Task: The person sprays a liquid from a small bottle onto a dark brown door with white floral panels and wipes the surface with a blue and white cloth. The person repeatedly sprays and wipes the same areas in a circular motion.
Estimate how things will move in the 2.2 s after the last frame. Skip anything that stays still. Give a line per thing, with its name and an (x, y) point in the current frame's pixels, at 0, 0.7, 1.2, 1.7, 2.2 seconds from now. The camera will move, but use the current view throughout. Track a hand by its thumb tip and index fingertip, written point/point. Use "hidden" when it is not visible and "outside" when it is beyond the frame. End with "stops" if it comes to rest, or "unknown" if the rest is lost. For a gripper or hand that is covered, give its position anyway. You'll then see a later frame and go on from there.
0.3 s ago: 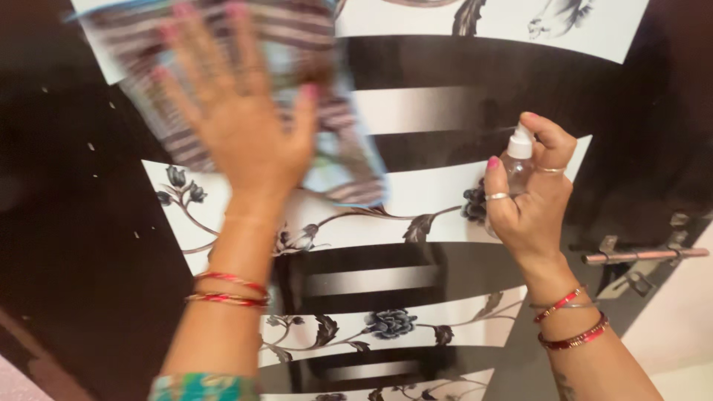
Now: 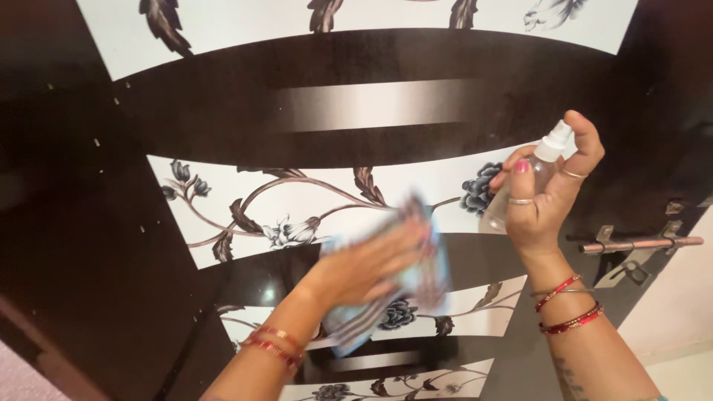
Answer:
blue and white striped cloth: (384, 273) (460, 124) (472, 225) (486, 236) (531, 100)
small clear spray bottle: (528, 180) (534, 200) (527, 225) (449, 193) (273, 141)
left hand: (395, 288)/(425, 243) (471, 152)/(484, 74) (484, 241)/(507, 188) (461, 208)/(435, 162) (299, 139)/(279, 120)
right hand: (521, 157)/(567, 123) (523, 192)/(580, 158) (536, 210)/(584, 186) (474, 212)/(485, 161) (446, 116)/(492, 39)

